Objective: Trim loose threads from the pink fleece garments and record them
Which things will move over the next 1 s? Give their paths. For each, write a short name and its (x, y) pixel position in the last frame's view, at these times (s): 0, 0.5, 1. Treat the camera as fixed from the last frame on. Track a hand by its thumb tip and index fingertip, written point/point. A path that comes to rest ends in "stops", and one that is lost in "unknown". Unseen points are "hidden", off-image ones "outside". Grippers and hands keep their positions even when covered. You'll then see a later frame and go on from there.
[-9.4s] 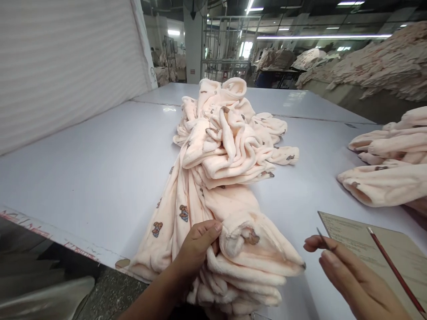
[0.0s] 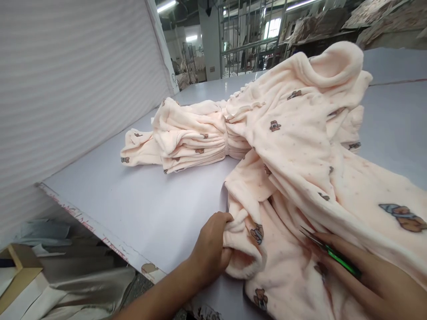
left hand: (225, 245)/(234, 229) (256, 243)/(237, 241) (266, 261)/(266, 276)

